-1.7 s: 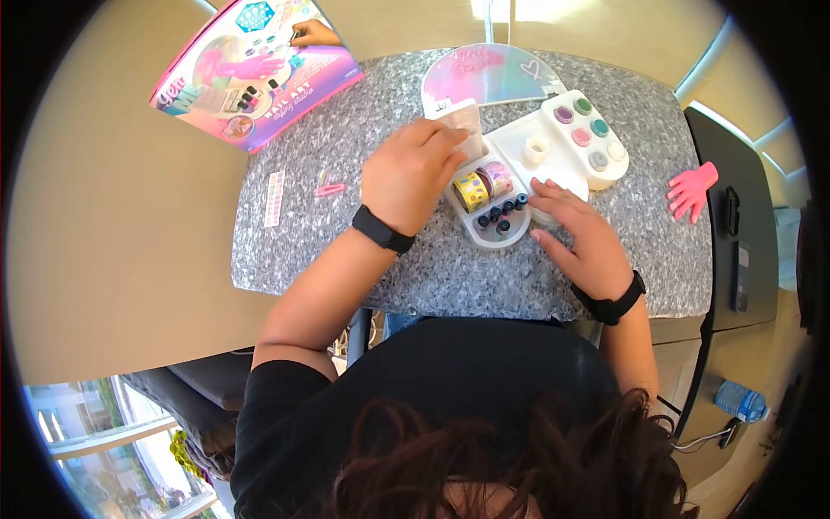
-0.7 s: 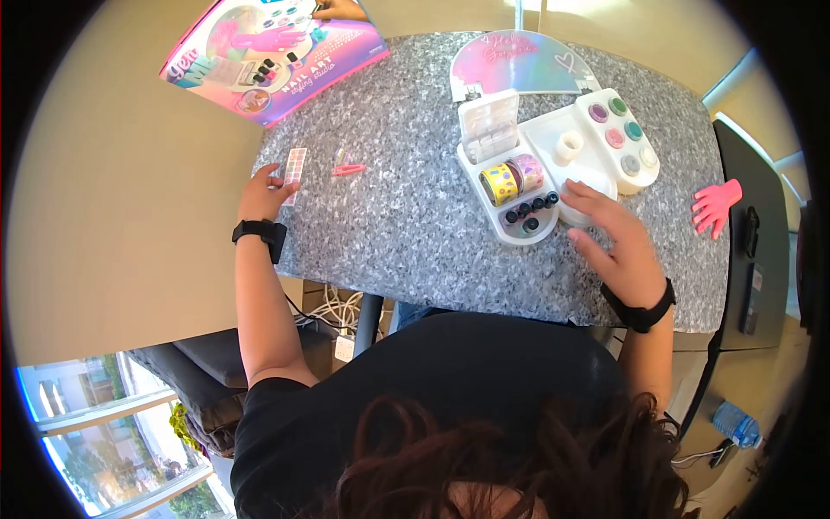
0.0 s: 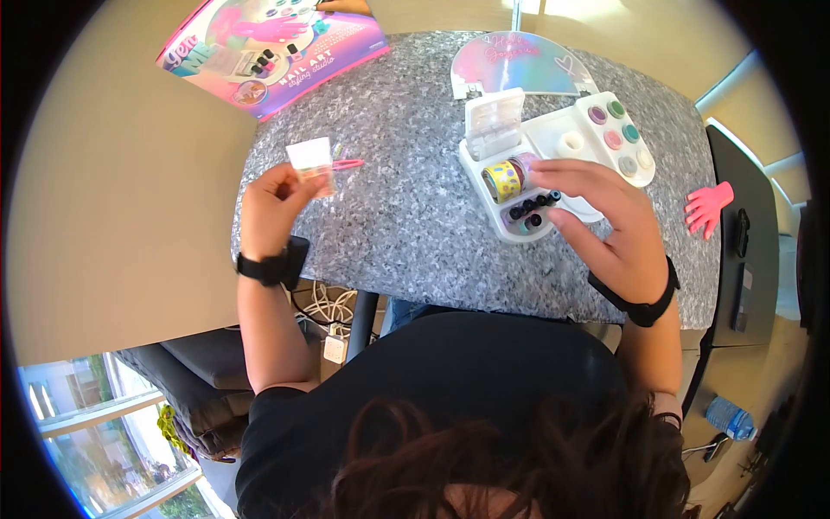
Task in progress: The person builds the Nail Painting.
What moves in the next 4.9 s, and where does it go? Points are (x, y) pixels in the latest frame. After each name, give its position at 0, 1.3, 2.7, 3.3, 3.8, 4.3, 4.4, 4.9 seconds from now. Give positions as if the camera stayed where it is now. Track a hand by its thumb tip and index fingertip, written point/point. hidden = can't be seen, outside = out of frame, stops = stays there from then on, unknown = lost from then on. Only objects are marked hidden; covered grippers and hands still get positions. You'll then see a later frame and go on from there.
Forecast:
nail sticker sheet: (311, 163) (498, 143) stops
pink tweezers: (346, 165) (358, 160) (510, 183) (508, 168) (506, 176) (510, 178) (510, 179) (534, 131)
small thin nail brush: (340, 152) hidden hidden (471, 177) (478, 184) (481, 187) (483, 187) hidden
left hand: (323, 180)/(314, 182) (340, 170)/(337, 163) (344, 153)/(327, 146) (459, 186)/(447, 173) (469, 191)/(456, 178) (475, 197)/(461, 182) (477, 199)/(464, 181) (463, 192)/(457, 175)
right hand: (555, 210)/(540, 174) (522, 132)/(514, 126) (520, 191)/(521, 171) (517, 173)/(517, 154) (518, 178)/(516, 159) (523, 179)/(522, 163) (525, 176)/(524, 162) (545, 121)/(546, 117)

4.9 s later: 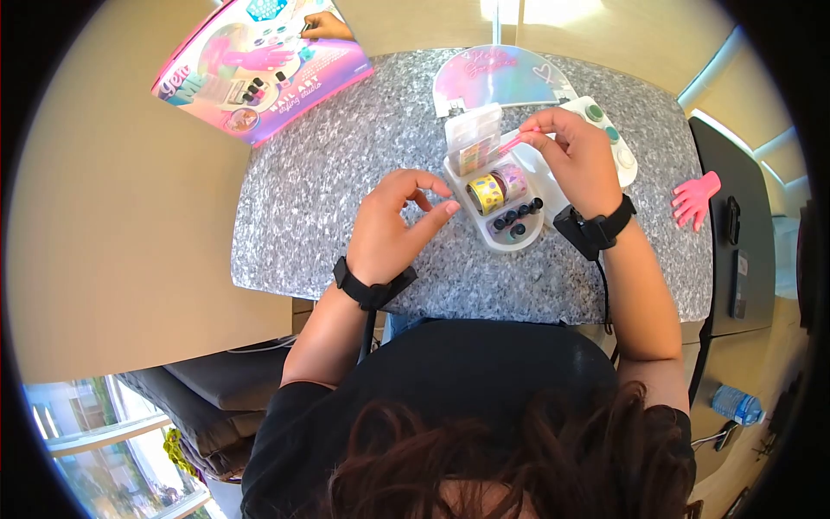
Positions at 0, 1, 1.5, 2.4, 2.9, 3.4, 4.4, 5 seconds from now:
white nail studio base tray: (539, 171) (539, 171) (562, 167) (554, 157) stops
pink practice hand: (695, 199) (695, 199) (695, 199) (686, 153) (577, 137) (546, 140) (556, 149) (556, 149)
holographic semicircle backdrop: (501, 75) (501, 75) (501, 75) (501, 75) (501, 75) (501, 75) (508, 76) (526, 59)
left hand: (449, 206)/(443, 190) (437, 165)/(426, 137) (449, 162)/(436, 141) (452, 166)/(440, 135) (452, 185)/(441, 150) (449, 189)/(446, 157) (434, 81)/(437, 91) (451, 100)/(459, 89)
right hand: (524, 131)/(525, 127) (537, 133)/(542, 110) (632, 167)/(637, 158) (665, 185)/(677, 132) (564, 173)/(579, 109) (542, 180)/(558, 126) (597, 61)/(582, 79) (593, 86)/(583, 82)

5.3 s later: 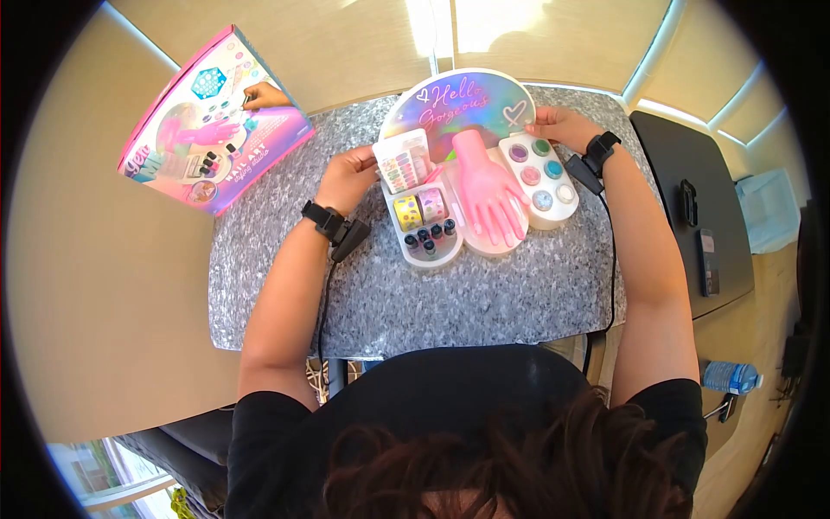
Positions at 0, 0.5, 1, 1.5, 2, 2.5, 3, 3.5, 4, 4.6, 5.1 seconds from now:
white nail studio base tray: (476, 191) (476, 191) (476, 191) (472, 184) (458, 153) stops
holographic semicircle backdrop: (456, 105) (465, 118) (450, 77) stops
left hand: (385, 163)/(395, 147) (381, 162)/(393, 152) (359, 179)/(355, 155) (353, 214)/(369, 200) (328, 164)/(346, 159) (319, 175)/(340, 163) (314, 181)/(337, 186) (330, 178)/(351, 187) (334, 178)/(356, 186) (336, 177)/(357, 187) (321, 179)/(344, 186)
right hand: (523, 122)/(516, 122) (525, 123)/(518, 122) (553, 116)/(538, 117) (590, 181)/(568, 174) (568, 152)/(547, 146) (577, 157)/(556, 149) (593, 161)/(575, 161) (592, 161)/(576, 164) (592, 162)/(576, 164) (596, 162)/(579, 164) (703, 213)/(693, 203)

